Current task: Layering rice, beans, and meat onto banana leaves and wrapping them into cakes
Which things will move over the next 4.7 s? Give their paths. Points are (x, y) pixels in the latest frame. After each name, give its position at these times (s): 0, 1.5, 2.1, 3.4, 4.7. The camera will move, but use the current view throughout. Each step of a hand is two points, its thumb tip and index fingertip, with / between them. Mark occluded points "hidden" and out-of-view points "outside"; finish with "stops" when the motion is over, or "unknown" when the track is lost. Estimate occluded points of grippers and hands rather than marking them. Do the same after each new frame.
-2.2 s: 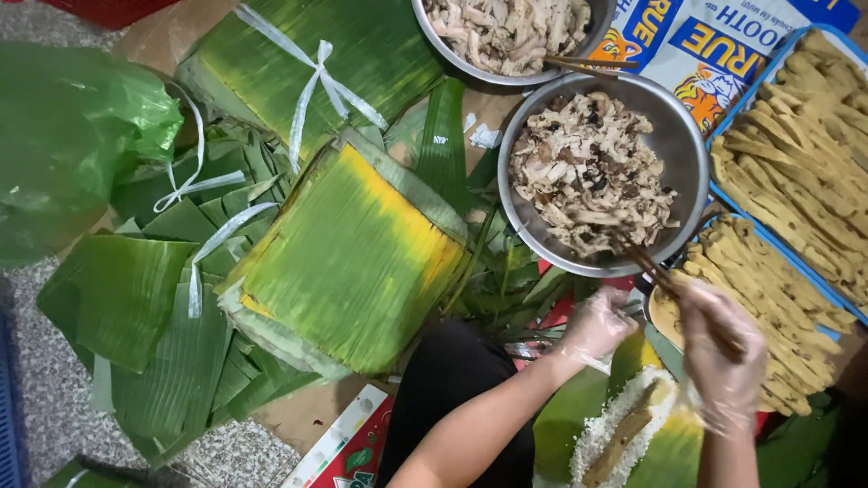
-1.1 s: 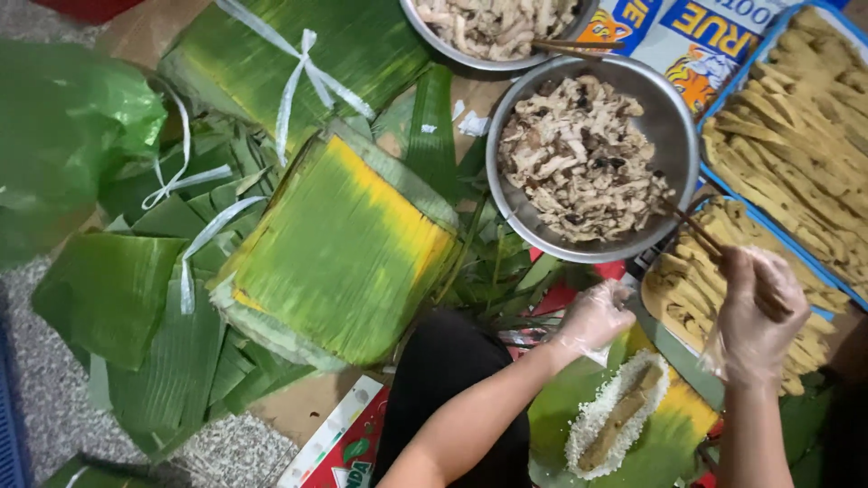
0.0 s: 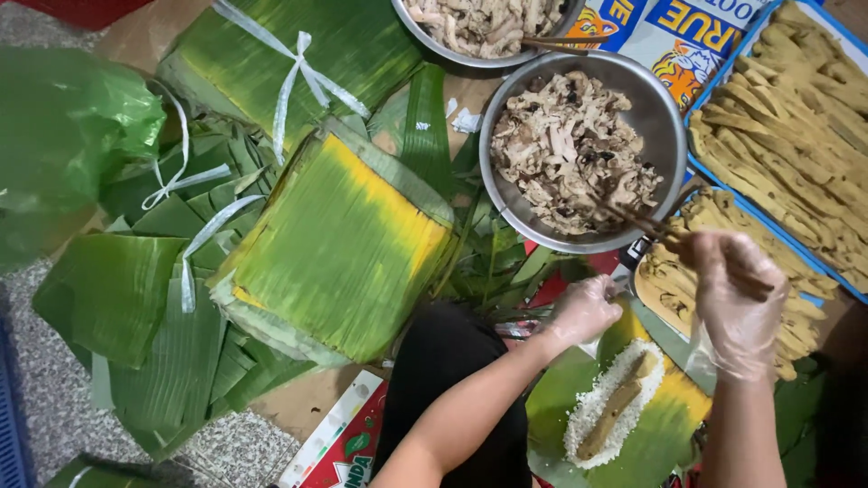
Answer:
pair of wooden chopsticks: (682, 244) (583, 177) (580, 258) (671, 296) (705, 457)
left hand: (614, 310)/(617, 298) (615, 316)/(619, 306) (552, 250)/(551, 251) (554, 263)/(547, 253) (562, 289)/(567, 280)
right hand: (691, 232)/(679, 238) (578, 180)/(574, 173) (588, 280)/(575, 268) (675, 304)/(677, 295) outside/(700, 468)

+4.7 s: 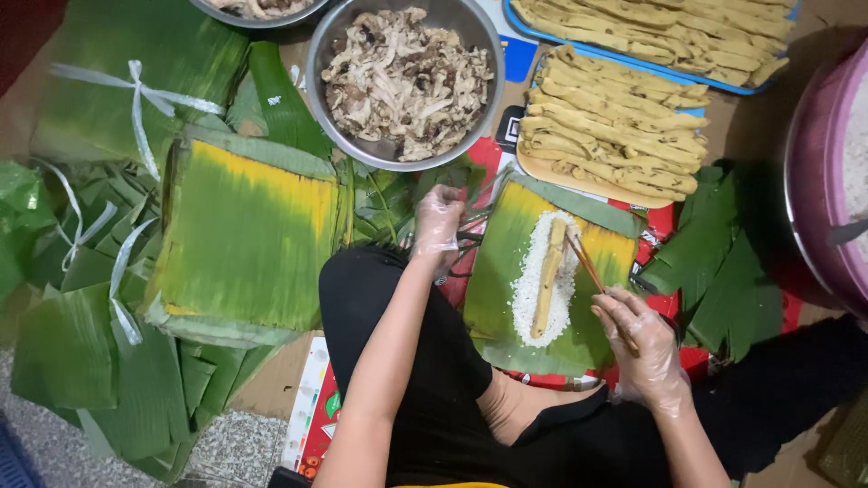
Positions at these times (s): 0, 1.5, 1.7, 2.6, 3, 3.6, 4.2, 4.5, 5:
pair of wooden chopsticks: (599, 287) (499, 120) (581, 185) (636, 327) (445, 127) (453, 124) (571, 196) (636, 320) (638, 361)
small pale meat chunk: hidden (418, 86) (484, 137) hidden hidden hidden hidden hidden hidden
small pale meat piece: hidden hidden hidden hidden hidden hidden (469, 159) (540, 274) (552, 321)
left hand: (458, 208)/(460, 198) (465, 212)/(478, 211) (474, 209)/(477, 205) (477, 214)/(487, 192) (481, 216)/(484, 216) (487, 215)/(490, 219) (465, 221)/(481, 194) (481, 224)/(478, 219) (463, 229)/(470, 219)
right hand: (598, 318)/(598, 297) (531, 110)/(527, 115) (621, 174)/(608, 182) (667, 330)/(653, 331) (452, 125)/(450, 135) (460, 94)/(455, 114) (611, 183)/(600, 191) (672, 323)/(665, 323) (658, 366)/(649, 361)

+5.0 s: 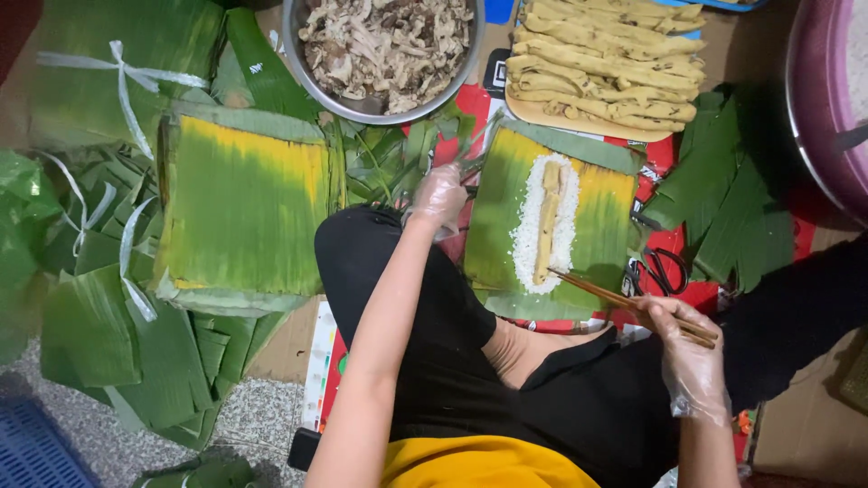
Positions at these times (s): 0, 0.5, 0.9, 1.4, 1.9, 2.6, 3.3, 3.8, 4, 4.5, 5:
pair of wooden chopsticks: (633, 306) (638, 280) (414, 90) (432, 48) (443, 11) (440, 50) (612, 195) (624, 304) (632, 305) (618, 293) (635, 296)
pinkish meat strip: hidden hidden hidden hidden hidden (392, 46) (509, 155) (537, 273) (536, 273) (535, 264) (535, 259)
left hand: (452, 187)/(459, 177) (465, 182)/(468, 180) (470, 183)/(475, 184) (444, 186)/(461, 183) (452, 180)/(460, 178) (462, 183)/(471, 179) (451, 182)/(458, 178) (443, 180)/(449, 171) (437, 175)/(446, 166) (436, 169)/(447, 159) (472, 147)/(472, 148)
right hand: (653, 309)/(645, 306) (656, 280)/(650, 270) (416, 94)/(415, 100) (433, 31)/(434, 41) outside/(450, 6) (448, 25)/(449, 43) (649, 185)/(636, 200) (660, 302)/(645, 307) (672, 305)/(659, 307) (646, 290)/(636, 295) (671, 299)/(658, 300)

